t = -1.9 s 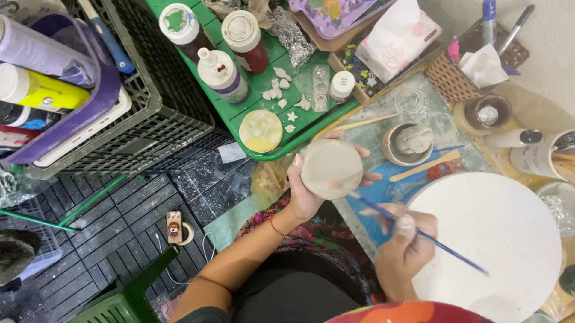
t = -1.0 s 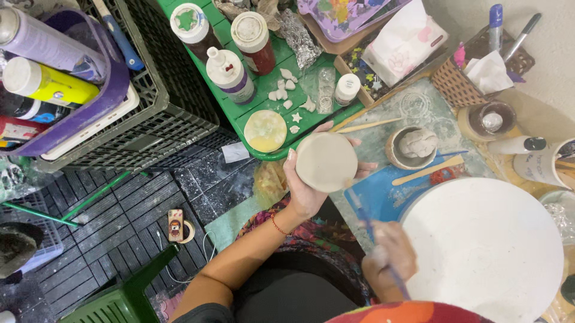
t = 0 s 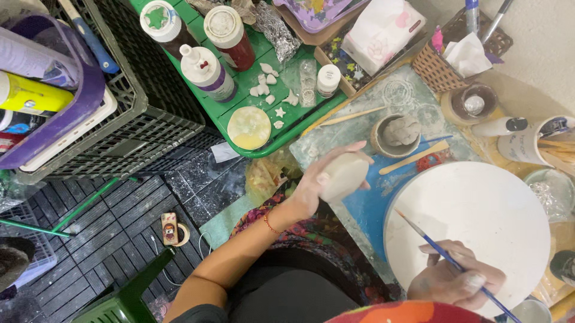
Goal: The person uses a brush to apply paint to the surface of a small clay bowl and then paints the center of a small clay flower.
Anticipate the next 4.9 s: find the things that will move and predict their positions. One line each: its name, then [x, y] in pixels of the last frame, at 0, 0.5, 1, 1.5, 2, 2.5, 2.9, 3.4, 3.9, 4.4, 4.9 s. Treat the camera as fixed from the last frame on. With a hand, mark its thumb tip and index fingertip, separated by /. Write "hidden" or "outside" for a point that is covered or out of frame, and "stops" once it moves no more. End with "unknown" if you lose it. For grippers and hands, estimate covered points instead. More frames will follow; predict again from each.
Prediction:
small grey clay bowl: [343, 177] [350, 184] [416, 210] [417, 208] [411, 205] [414, 206] [406, 201] stops
long blue paintbrush: [456, 266] [455, 274] [499, 278] outside outside outside outside outside outside outside [441, 215]
clear plastic water cup with brushes: hidden hidden outside outside outside outside outside outside outside [527, 222] [343, 145]
left hand: [324, 175]/[360, 144] [359, 217]/[351, 154] [409, 242]/[435, 188] [407, 246]/[425, 179] [403, 242]/[416, 172] [411, 240]/[418, 172] outside/[523, 299] outside outside [459, 217]/[467, 135] [368, 168]/[334, 122]
right hand: [478, 280]/[464, 261] [464, 282]/[454, 263] [506, 284]/[499, 273] outside outside outside outside outside outside [447, 240]/[527, 171] [395, 208]/[399, 197]

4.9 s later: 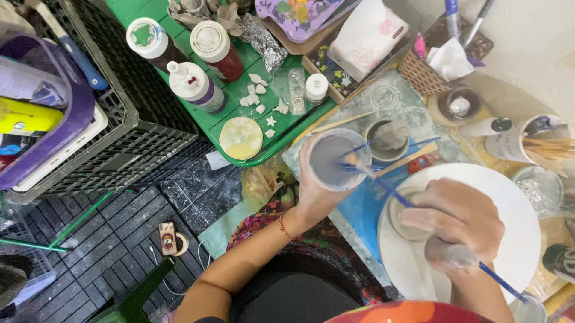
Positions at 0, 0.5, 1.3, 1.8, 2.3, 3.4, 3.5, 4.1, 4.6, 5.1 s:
small grey clay bowl: [409, 214] [409, 214] [408, 215] [405, 218] [392, 217] [371, 209] [369, 209] [369, 203] [375, 204] [381, 206]
long blue paintbrush: [438, 229] [436, 206] [465, 266] [469, 262] [441, 264] [421, 284] [422, 273] [452, 256] [450, 260] [479, 266]
clear plastic water cup with brushes: [336, 161] [329, 143] [337, 160] stops
left hand: [365, 177]/[328, 135] [350, 168]/[300, 146] [401, 245]/[401, 181] [398, 246]/[402, 190] [395, 243]/[376, 200] [380, 219]/[357, 220] [377, 217]/[358, 223] [385, 209]/[366, 220] [389, 218]/[365, 214] [393, 231]/[369, 201]
right hand: [391, 223]/[395, 211] [425, 190]/[414, 196] [446, 249]/[445, 247] [450, 250]/[441, 246] [429, 254]/[423, 251] [410, 262]/[403, 260] [422, 277]/[413, 265] [441, 243]/[431, 233] [436, 241]/[431, 231] [464, 257]/[467, 252]

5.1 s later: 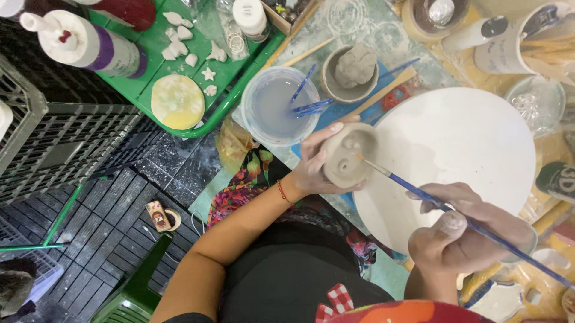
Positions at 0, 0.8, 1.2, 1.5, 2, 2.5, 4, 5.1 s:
long blue paintbrush: [463, 218] [458, 210] [429, 207] [420, 192] [407, 200] [406, 189] [406, 206] [407, 225]
left hand: [370, 182]/[328, 152] [368, 185]/[338, 127] [368, 187]/[339, 127] [366, 190]/[344, 126] [357, 192]/[342, 111] [346, 199]/[340, 115] [354, 194]/[327, 116] [364, 191]/[328, 136]
right hand: [444, 210]/[450, 202] [453, 200]/[452, 188] [410, 184]/[414, 182] [402, 170]/[406, 164] [387, 183]/[384, 175] [399, 181]/[388, 174] [385, 187]/[378, 183] [393, 211]/[385, 207]

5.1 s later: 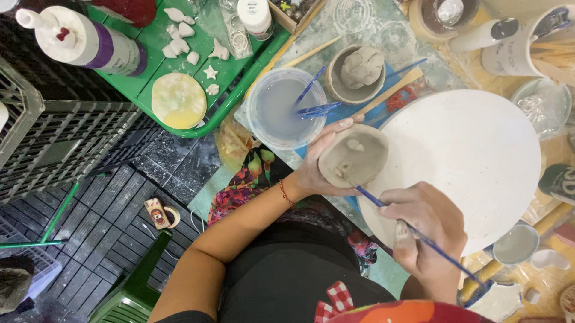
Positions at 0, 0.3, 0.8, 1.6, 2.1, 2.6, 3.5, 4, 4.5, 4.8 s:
long blue paintbrush: [413, 230] [426, 222] [438, 230] [439, 225] [464, 222] [443, 210] [366, 183] [463, 210] [427, 218] [426, 218]
left hand: [367, 193]/[332, 139] [369, 191]/[333, 142] [370, 189]/[334, 142] [366, 192]/[329, 138] [369, 188]/[330, 134] [369, 192]/[336, 135] [365, 195]/[354, 115] [366, 193]/[349, 105] [368, 190]/[344, 121] [368, 184]/[331, 124]
right hand: [400, 216]/[391, 211] [417, 217]/[406, 208] [418, 216]/[412, 206] [428, 220]/[421, 203] [450, 203]/[437, 190] [434, 201]/[423, 195] [361, 181]/[369, 171] [479, 212]/[474, 195] [434, 214]/[415, 208] [432, 215]/[414, 202]

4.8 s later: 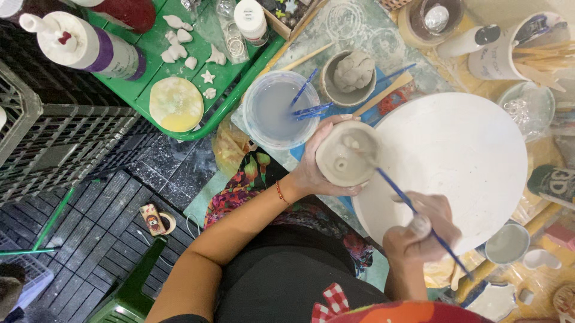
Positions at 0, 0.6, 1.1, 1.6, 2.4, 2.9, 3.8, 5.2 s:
small grey clay bowl: [348, 153] [349, 155] [352, 157] [367, 165] [513, 161] [526, 218] stops
long blue paintbrush: [420, 217] [440, 216] [441, 202] [472, 236] [533, 240] [502, 253] [487, 179] hidden
round white turntable: [439, 176] [439, 176] [439, 176] [439, 176] [439, 176] [439, 176] [447, 182] [446, 186]
left hand: [364, 186]/[329, 126] [367, 188]/[329, 136] [367, 187]/[331, 134] [377, 197]/[368, 116] [460, 193]/[503, 85] [393, 191]/[397, 132] [362, 199]/[356, 188] [112, 65]/[71, 46]
right hand: [425, 213]/[408, 202] [445, 220]/[441, 206] [452, 207]/[449, 197] [500, 241]/[508, 220] [543, 272]/[542, 244] [513, 247]/[528, 250] [464, 206]/[499, 185] [184, 156]/[168, 124]

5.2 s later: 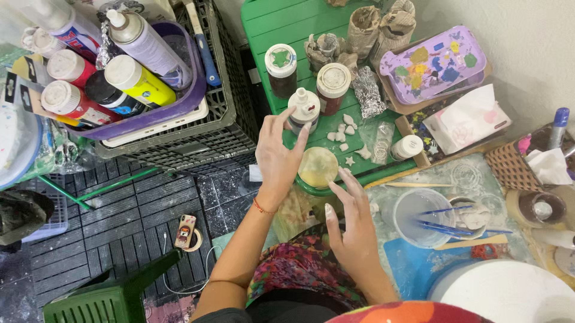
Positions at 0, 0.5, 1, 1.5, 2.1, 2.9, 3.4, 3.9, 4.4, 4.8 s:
small white clay flower with red center: [305, 109] [304, 114] [421, 247] [479, 303] [479, 316] [488, 319] outside outside outside outside
left hand: [308, 128]/[294, 109] [308, 128]/[302, 117] [410, 259]/[411, 243] [450, 308]/[463, 284] [459, 322]/[468, 299] [459, 309]/[476, 299] outside outside outside/[456, 316] outside/[449, 319]
right hand: [329, 208]/[333, 182] [338, 213]/[343, 188] [399, 249]/[444, 243] [442, 294]/[485, 294] [446, 300]/[486, 299] [455, 301]/[494, 303] outside/[485, 315] outside/[481, 320] outside/[483, 321] [442, 321]/[485, 321]

